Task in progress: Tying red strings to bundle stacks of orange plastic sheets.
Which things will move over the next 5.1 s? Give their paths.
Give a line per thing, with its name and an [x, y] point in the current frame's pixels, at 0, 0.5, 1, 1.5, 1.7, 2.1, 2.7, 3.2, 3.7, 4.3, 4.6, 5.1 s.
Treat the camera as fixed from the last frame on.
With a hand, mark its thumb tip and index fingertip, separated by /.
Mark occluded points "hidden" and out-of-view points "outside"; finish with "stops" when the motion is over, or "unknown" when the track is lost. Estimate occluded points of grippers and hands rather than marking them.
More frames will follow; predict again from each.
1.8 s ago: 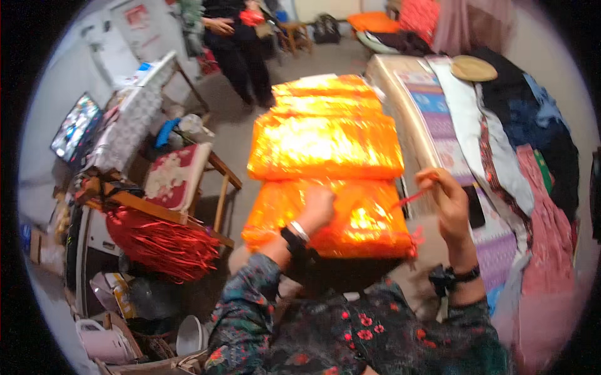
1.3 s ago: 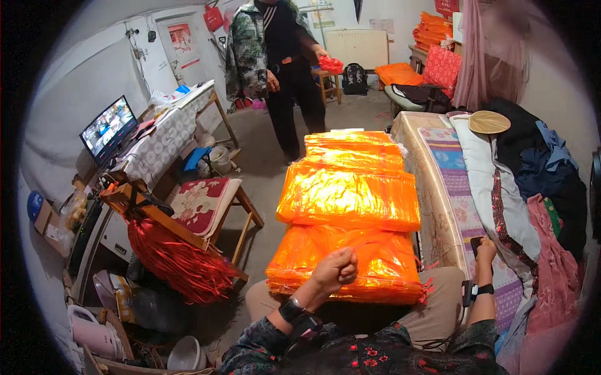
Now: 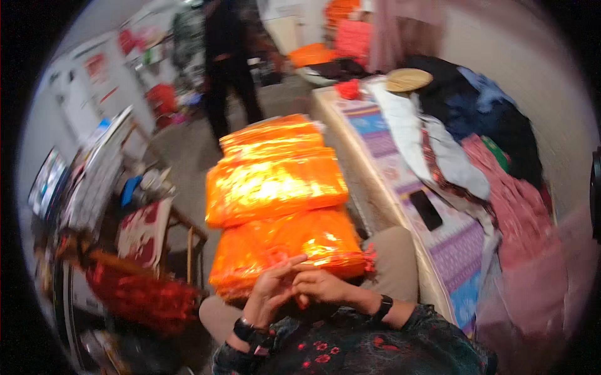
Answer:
red string: [293, 279] [306, 285] [294, 287] [289, 285] [294, 291] [298, 296] [296, 286] [297, 274] [302, 263] [300, 284] [301, 285] [304, 286]
long metal needle: hidden hidden hidden [278, 249] [286, 252] [290, 247] [295, 239] [305, 228] [316, 215] [310, 234] [308, 238] [314, 238]
left hand: [289, 264]/[306, 261] [275, 248]/[283, 255] [257, 254]/[263, 258] [282, 269]/[288, 273] [288, 270]/[294, 274] [281, 265]/[296, 273] [296, 278]/[302, 271] [296, 261]/[306, 265] [302, 271]/[311, 275] [186, 335]/[165, 307] [175, 353]/[156, 338] [193, 351]/[183, 343]
right hand: [295, 288]/[293, 293] [343, 185]/[337, 190] [381, 77]/[376, 82] [280, 258]/[281, 266] [283, 260]/[283, 265] [291, 253]/[291, 254] [286, 254]/[288, 252] [296, 239]/[297, 238] [303, 226]/[305, 223] [296, 248]/[297, 242] [295, 254]/[296, 248] [298, 255]/[300, 250]

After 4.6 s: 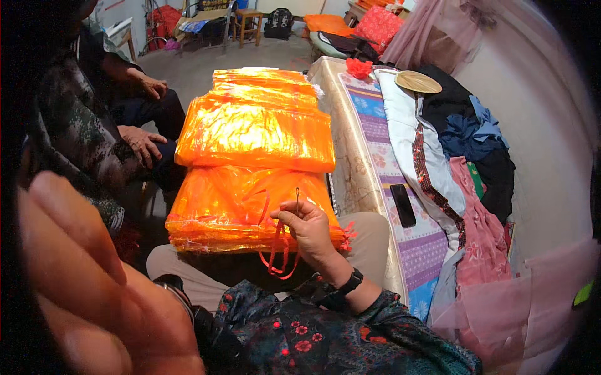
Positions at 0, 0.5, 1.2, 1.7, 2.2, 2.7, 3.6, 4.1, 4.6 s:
red string: [277, 251] [279, 253] [288, 242] [264, 224] [261, 229] [263, 232] [266, 259] [272, 258] [273, 258]
long metal needle: [298, 199] [303, 201] [305, 192] [293, 238] hidden hidden hidden hidden hidden
left hand: outside outside [275, 235]/[277, 235] [267, 230]/[276, 240] [264, 259]/[265, 259] [267, 248]/[264, 237] [256, 237]/[254, 238] [263, 244]/[262, 240] [260, 242]/[257, 240]
right hand: [279, 213]/[281, 207] [281, 215]/[283, 210] [288, 205]/[288, 199] [284, 246]/[279, 245] [261, 249]/[264, 246] [265, 230]/[266, 234] [260, 237]/[262, 239] [268, 241]/[268, 241] [269, 239]/[270, 241]

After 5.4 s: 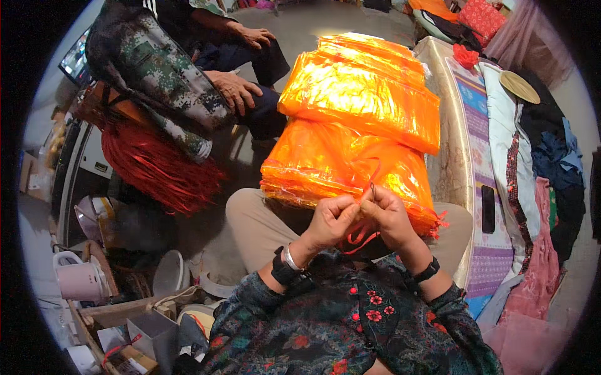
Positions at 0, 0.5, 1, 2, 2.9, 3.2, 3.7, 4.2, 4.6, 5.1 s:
red string: [362, 230] [383, 178] [354, 158] [376, 154] [365, 146] [342, 150] hidden hidden hidden hidden
long metal needle: [373, 191] [423, 115] [356, 151] hidden [382, 144] hidden hidden hidden hidden hidden
left hand: [357, 206]/[352, 219] [324, 152]/[327, 151] [347, 153]/[351, 157] [325, 141]/[327, 143] [325, 148]/[317, 153] [323, 145]/[317, 145] [263, 166]/[265, 162] [272, 175]/[274, 170] [211, 167]/[210, 163] [169, 154]/[170, 155]
right hand: [365, 198]/[367, 201] [413, 133]/[417, 131] [358, 162]/[368, 159] [400, 134]/[401, 143] [375, 159]/[382, 153] [352, 155]/[367, 144] [442, 218]/[442, 215] [438, 230]/[436, 219] [448, 195]/[442, 195] [423, 205]/[422, 196]

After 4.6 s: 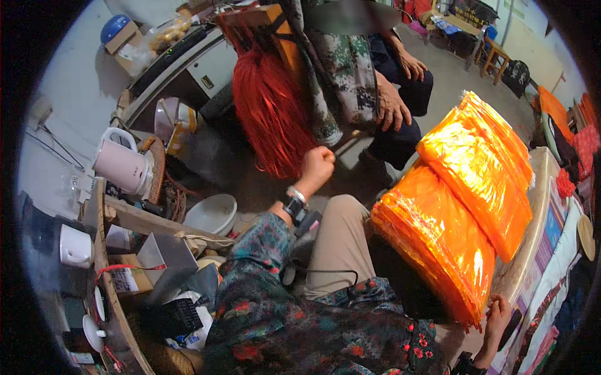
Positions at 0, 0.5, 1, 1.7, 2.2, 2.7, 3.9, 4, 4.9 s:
red string: hidden [275, 103] [350, 204] [394, 291] [365, 249] [365, 249] [412, 290] [426, 284] [422, 282]
long metal needle: hidden hidden [435, 245] [446, 253] [453, 259] [451, 261] [478, 274] [478, 284] [470, 276]
left hand: [332, 158]/[333, 153] [297, 119]/[296, 120] [419, 253]/[411, 267] [446, 221]/[446, 233] [455, 256]/[456, 262] [455, 255]/[457, 260] [434, 227]/[434, 232] [432, 228]/[432, 233] [456, 260]/[469, 246]
right hand: [495, 302]/[492, 299] [476, 299]/[479, 292] [431, 253]/[422, 250] [399, 298]/[396, 295] [451, 270]/[444, 266] [447, 274]/[443, 266] [464, 284]/[446, 286] [474, 301]/[450, 309] [467, 282]/[464, 276]

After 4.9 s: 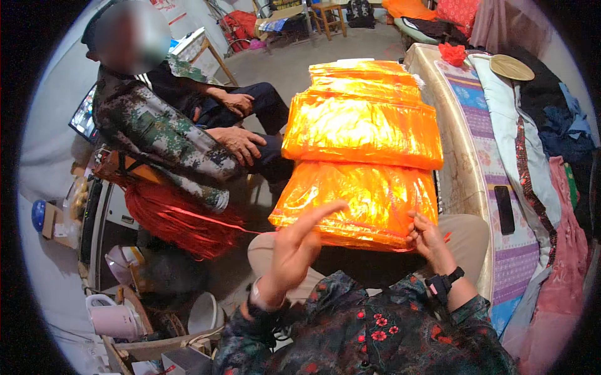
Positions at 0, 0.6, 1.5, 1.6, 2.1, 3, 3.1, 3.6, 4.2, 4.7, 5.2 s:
red string: [376, 249] [352, 247] [364, 248] [359, 247] [447, 238] [481, 206] [484, 208] [485, 203] [415, 209] [414, 214] [412, 220]
long metal needle: [416, 208] [418, 210] hidden hidden hidden hidden hidden hidden [388, 206] [390, 202] [397, 204]
orange plastic bag: [362, 129] [362, 129] [362, 129] [362, 129] [362, 129] [370, 132] [371, 133] [363, 201] [353, 197] stops
left hand: [320, 234]/[331, 211] outside outside outside [263, 187]/[301, 167] [375, 124]/[371, 120] [371, 118]/[371, 117] [369, 220]/[374, 215] [370, 225]/[372, 219] [390, 227]/[391, 215] [385, 221]/[385, 213]
right hand: [417, 216]/[410, 213] [417, 218]/[410, 214] [418, 216]/[411, 213] [418, 217]/[410, 214] [457, 209]/[454, 192] [456, 202]/[451, 200] [456, 202]/[452, 200] [451, 189]/[449, 183] [401, 219]/[402, 211] [403, 214]/[400, 213] [408, 224]/[409, 211]

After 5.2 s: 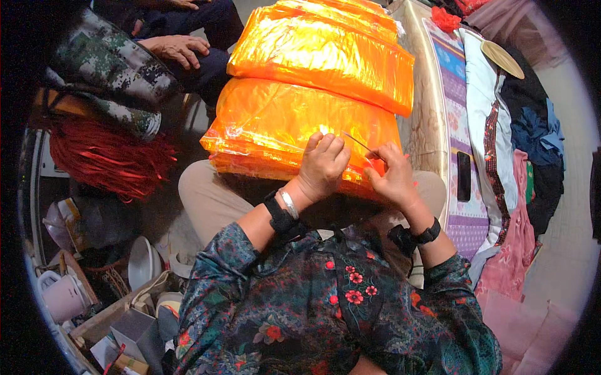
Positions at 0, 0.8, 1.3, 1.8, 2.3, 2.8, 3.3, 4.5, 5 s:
red string: [374, 163] [383, 171] [399, 171] [412, 170] [410, 192] [412, 168] [409, 178] [378, 151] hidden
long metal needle: [359, 142] [371, 131] [374, 140] [389, 176] [393, 179] [396, 182] [398, 172] [361, 133] [333, 141]
orange plastic bag: [305, 127] [305, 128] [304, 127] [310, 138] [314, 137] [316, 139] [321, 135] [316, 130] [303, 125]
left hand: [345, 159]/[346, 150] [357, 171]/[363, 160] [339, 160]/[332, 160] [235, 147]/[235, 155] [236, 138]/[237, 139] [228, 160]/[235, 160] [378, 172]/[373, 166] [356, 159]/[358, 153] [345, 160]/[350, 148]
right hand: [369, 167]/[372, 153] [376, 156]/[373, 158] [391, 159]/[394, 145] [403, 190]/[399, 176] [417, 177]/[410, 166] [403, 192]/[402, 178] [407, 176]/[411, 175] [373, 147]/[365, 134] [359, 148]/[343, 131]

